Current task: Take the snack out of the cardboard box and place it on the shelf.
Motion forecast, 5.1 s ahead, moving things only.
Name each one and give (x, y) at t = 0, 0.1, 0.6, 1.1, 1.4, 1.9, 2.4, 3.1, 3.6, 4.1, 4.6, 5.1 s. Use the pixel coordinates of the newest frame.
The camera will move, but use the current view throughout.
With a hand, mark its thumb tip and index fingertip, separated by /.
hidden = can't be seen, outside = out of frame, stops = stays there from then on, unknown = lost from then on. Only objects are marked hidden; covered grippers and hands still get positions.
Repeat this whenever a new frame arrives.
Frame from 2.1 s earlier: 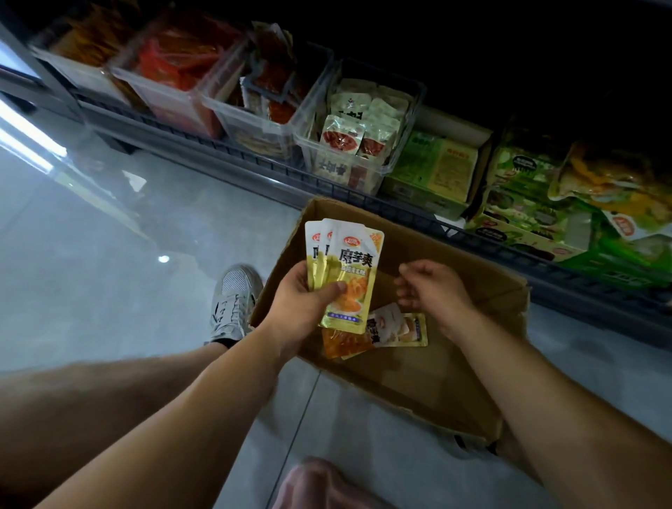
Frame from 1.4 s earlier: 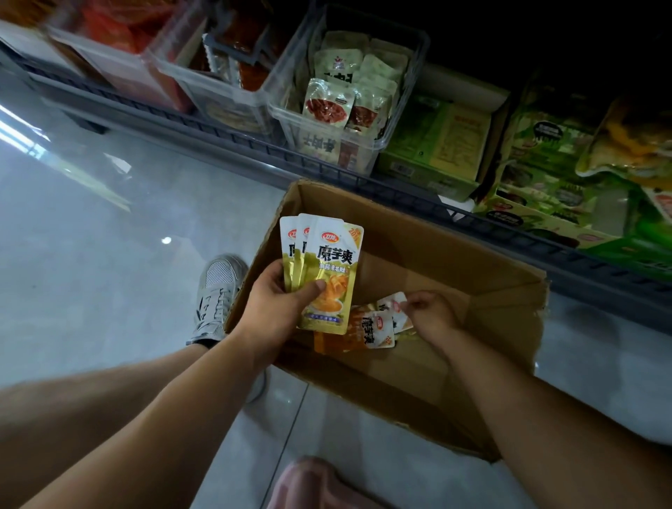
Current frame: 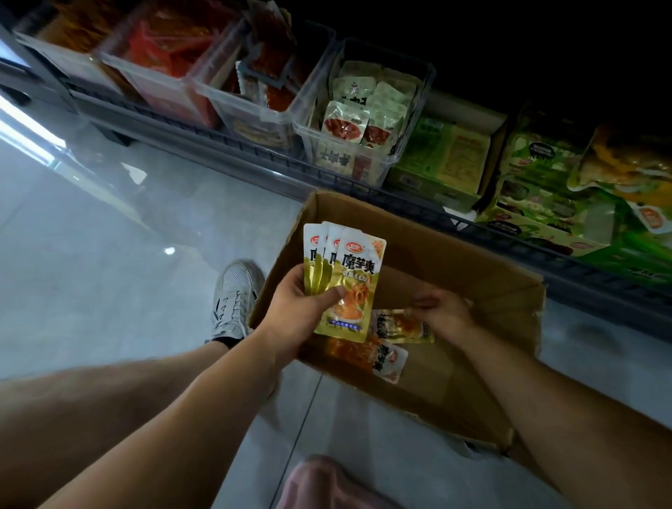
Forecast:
stack of yellow snack packets: (341, 279) (341, 280) (340, 276) (365, 269) (469, 260) outside hidden hidden hidden hidden hidden hidden
yellow snack packet: (353, 285) (352, 286) (350, 281) (379, 281) hidden hidden hidden hidden hidden hidden hidden hidden
yellow snack packet: (400, 325) (395, 323) (403, 314) (503, 302) outside hidden hidden hidden hidden hidden hidden hidden
left hand: (343, 292)/(333, 272) (342, 293)/(333, 273) (339, 291)/(330, 274) (367, 286)/(355, 260) (455, 276)/(455, 245) outside unknown
right hand: (405, 314)/(411, 298) (400, 325)/(408, 307) (405, 325)/(413, 315) (450, 285)/(447, 253) (493, 281)/(514, 253) outside unknown

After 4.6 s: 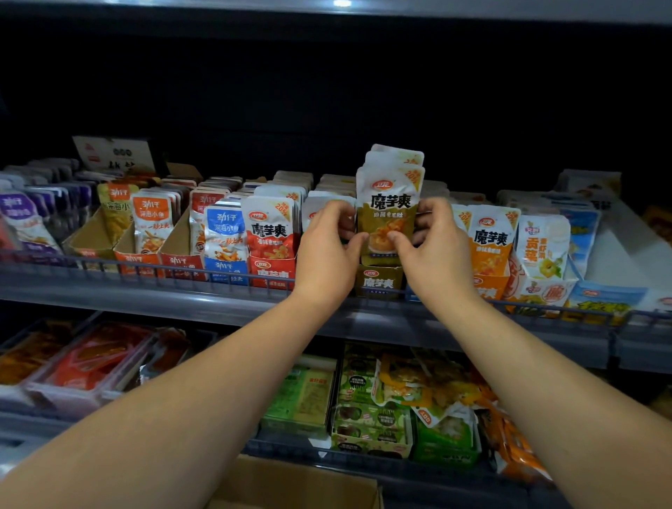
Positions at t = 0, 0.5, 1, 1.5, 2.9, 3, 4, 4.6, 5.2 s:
stack of yellow snack packets: (388, 208) (388, 205) (377, 206) (375, 205) (381, 209) (381, 211) (382, 235) (378, 236) (378, 240)
left hand: (362, 231)/(355, 213) (364, 270)/(376, 237) (364, 267)/(354, 206) (360, 265)/(344, 200) (364, 262)/(344, 194) (363, 263)/(348, 194) (362, 268)/(343, 212) (363, 274)/(356, 239) (359, 277)/(351, 231)
right hand: (391, 228)/(414, 206) (389, 233)/(414, 219) (383, 231)/(403, 224) (372, 235)/(397, 193) (377, 223)/(406, 124) (379, 223)/(394, 133) (379, 237)/(381, 187) (376, 255)/(376, 174) (381, 265)/(377, 190)

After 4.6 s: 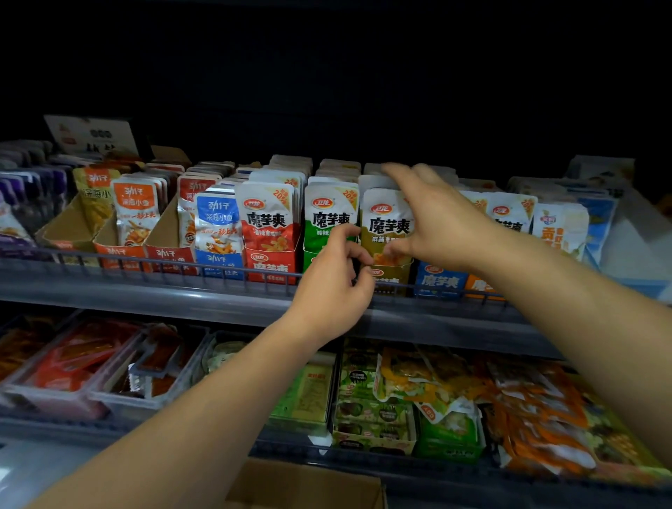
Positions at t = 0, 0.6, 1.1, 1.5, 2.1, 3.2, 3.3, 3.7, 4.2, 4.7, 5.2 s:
orange snack packet: hidden hidden hidden hidden hidden outside outside outside outside (399, 384) (555, 218)
left hand: (370, 267)/(362, 229) (365, 271)/(356, 220) (368, 275)/(357, 220) (365, 272)/(356, 219) (346, 263)/(353, 235) outside outside outside outside (372, 367)/(378, 378) (507, 231)/(500, 223)
right hand: (383, 247)/(385, 157) (388, 257)/(386, 175) (379, 238)/(388, 157) (385, 243)/(385, 175) (384, 238)/(391, 171) outside outside outside outside (419, 388)/(418, 382) (557, 225)/(557, 223)

